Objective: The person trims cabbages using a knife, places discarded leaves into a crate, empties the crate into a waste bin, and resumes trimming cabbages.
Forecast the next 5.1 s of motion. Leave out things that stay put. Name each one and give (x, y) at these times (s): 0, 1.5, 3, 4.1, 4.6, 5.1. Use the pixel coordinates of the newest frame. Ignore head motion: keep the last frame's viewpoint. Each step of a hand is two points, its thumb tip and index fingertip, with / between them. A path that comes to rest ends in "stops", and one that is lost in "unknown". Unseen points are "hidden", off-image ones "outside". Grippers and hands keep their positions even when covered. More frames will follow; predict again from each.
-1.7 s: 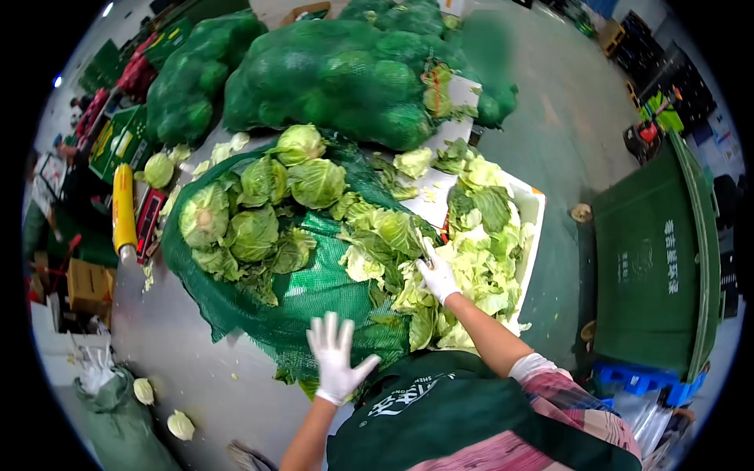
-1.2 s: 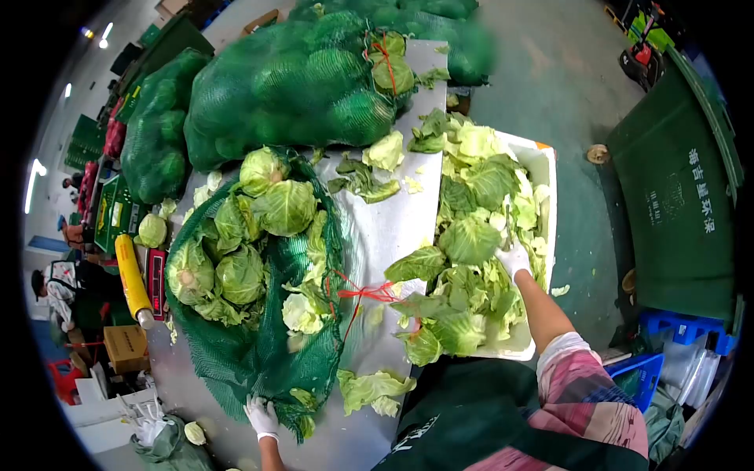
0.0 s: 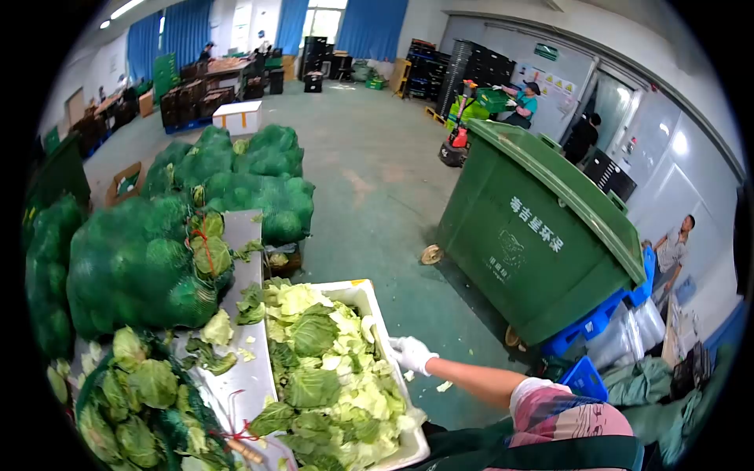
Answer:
white foam box with orange tape: (336, 377) (417, 352) (573, 206) (496, 139) (411, 356) (369, 400)
bunch of loose cabbage leaves: (312, 406) (370, 372) hidden hidden hidden hidden
left hand: (350, 442)/(334, 424) (329, 430)/(318, 429) (537, 141)/(524, 143) (421, 119)/(401, 123) (343, 455)/(351, 433) outside
right hand: (387, 353)/(386, 342) (482, 286)/(485, 288) (606, 219)/(602, 224) (550, 155)/(532, 160) (469, 248)/(463, 253) (389, 279)/(380, 277)

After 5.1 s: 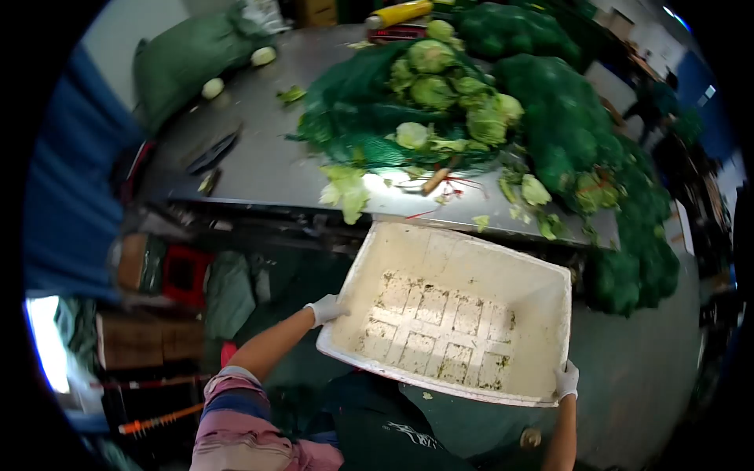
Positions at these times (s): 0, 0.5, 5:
white foam box with orange tape: (448, 316) (447, 289) hidden
left hand: (351, 313)/(352, 308) (371, 318)/(357, 313) unknown
right hand: (553, 369)/(556, 363) (531, 364)/(535, 354) unknown

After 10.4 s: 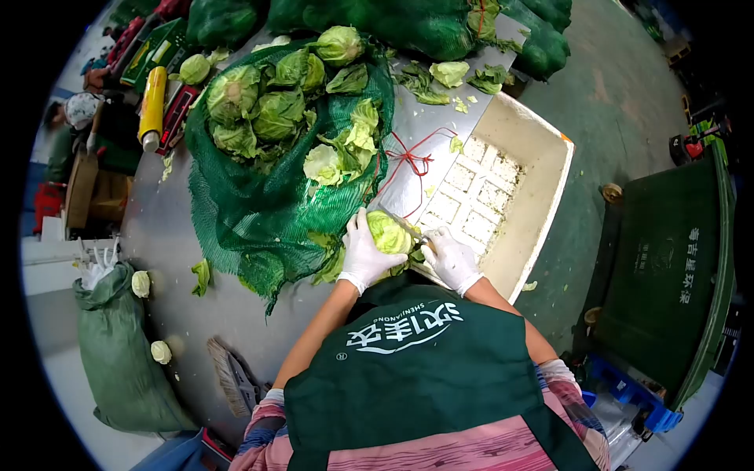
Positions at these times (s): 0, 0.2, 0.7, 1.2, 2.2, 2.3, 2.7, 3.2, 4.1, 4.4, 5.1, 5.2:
wooden-handled knife: (408, 227) (414, 234) (412, 232) (410, 201) (406, 225) (406, 227) (404, 236) (396, 231) (378, 221) hidden hidden hidden
round green cabbage: (388, 234) (386, 232) (387, 228) (388, 234) (379, 243) (380, 245) (367, 234) (376, 236) (377, 236) stops
left hand: (403, 257)/(359, 208) (402, 254)/(359, 208) (404, 251)/(362, 207) (400, 260)/(363, 213) (381, 273)/(356, 222) (380, 274)/(355, 224) (385, 261)/(335, 214) (387, 264)/(349, 216) (395, 256)/(355, 215) (388, 264)/(356, 216) stops
right hand: (424, 249)/(427, 236) (423, 247)/(428, 237) (423, 250)/(425, 243) (416, 230)/(417, 203) (389, 227)/(396, 213) (397, 217)/(402, 209) (420, 217)/(425, 199) (407, 211)/(417, 213) (388, 240)/(400, 209) (404, 223)/(403, 210) (405, 228)/(412, 212) (389, 233)/(400, 216)

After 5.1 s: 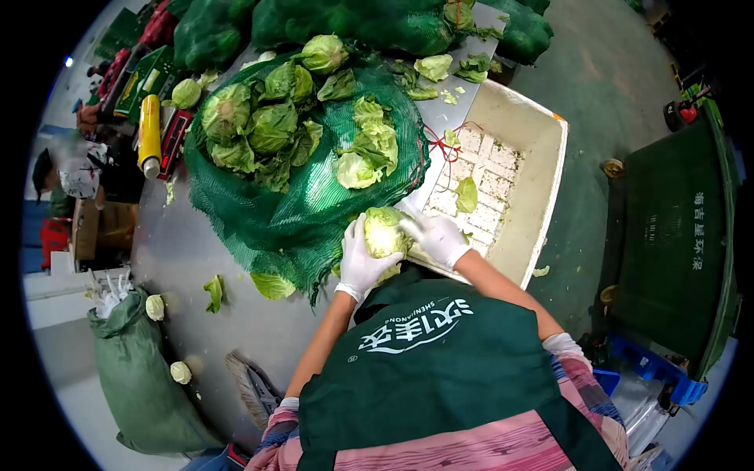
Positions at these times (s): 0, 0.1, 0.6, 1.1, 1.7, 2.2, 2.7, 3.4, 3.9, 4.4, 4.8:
wooden-handled knife: hidden hidden hidden (389, 209) (399, 204) (391, 200) (438, 191) (432, 198) (384, 221) (450, 193) (387, 217)
round green cabbage: (383, 233) (385, 234) (392, 230) (387, 225) (382, 225) (386, 231) (387, 235) (372, 228) (380, 226) (374, 241) (367, 240)
left hand: (398, 259)/(361, 216) (397, 261)/(364, 215) (395, 257)/(369, 203) (404, 245)/(367, 205) (392, 250)/(355, 211) (388, 256)/(363, 211) (396, 258)/(363, 214) (380, 239)/(352, 223) (406, 238)/(366, 205) (385, 263)/(346, 229) (380, 264)/(344, 230)
right hand: (407, 222)/(413, 207) (392, 229)/(401, 212) (411, 223)/(415, 202) (400, 224)/(410, 200) (400, 230)/(414, 206) (392, 225)/(404, 202) (438, 209)/(447, 210) (428, 222)/(429, 212) (399, 234)/(401, 202) (442, 200)/(453, 183) (394, 225)/(395, 212)

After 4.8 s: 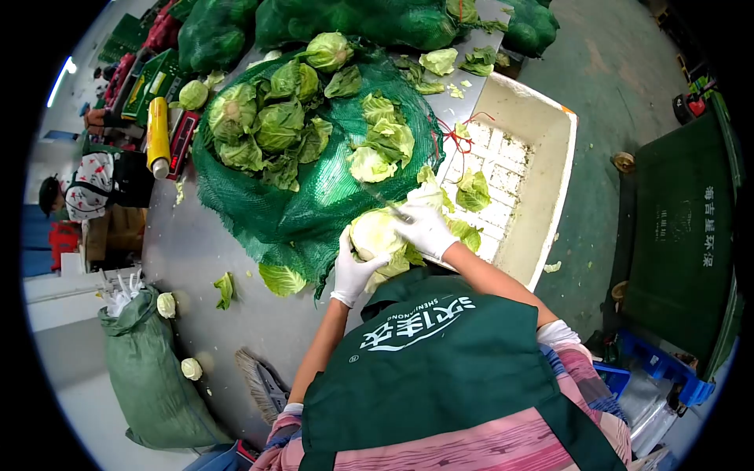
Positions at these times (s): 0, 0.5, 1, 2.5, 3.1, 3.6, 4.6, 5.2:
wooden-handled knife: (396, 212) (394, 206) (417, 209) (494, 175) (435, 186) (366, 201) hidden hidden
round green cabbage: (376, 235) (375, 236) (383, 231) (373, 228) (362, 235) (318, 256) (188, 329) (188, 329)
left hand: (389, 259)/(352, 226) (386, 257)/(352, 224) (383, 232)/(363, 222) (385, 249)/(354, 219) (335, 230)/(360, 215) (297, 246)/(343, 226) (233, 227)/(256, 212) (244, 107)/(210, 108)
right hand: (403, 220)/(404, 207) (395, 228)/(405, 202) (412, 216)/(415, 203) (483, 184)/(491, 180) (420, 200)/(421, 197) (363, 226)/(365, 209) (410, 264)/(409, 253) (369, 247)/(370, 234)

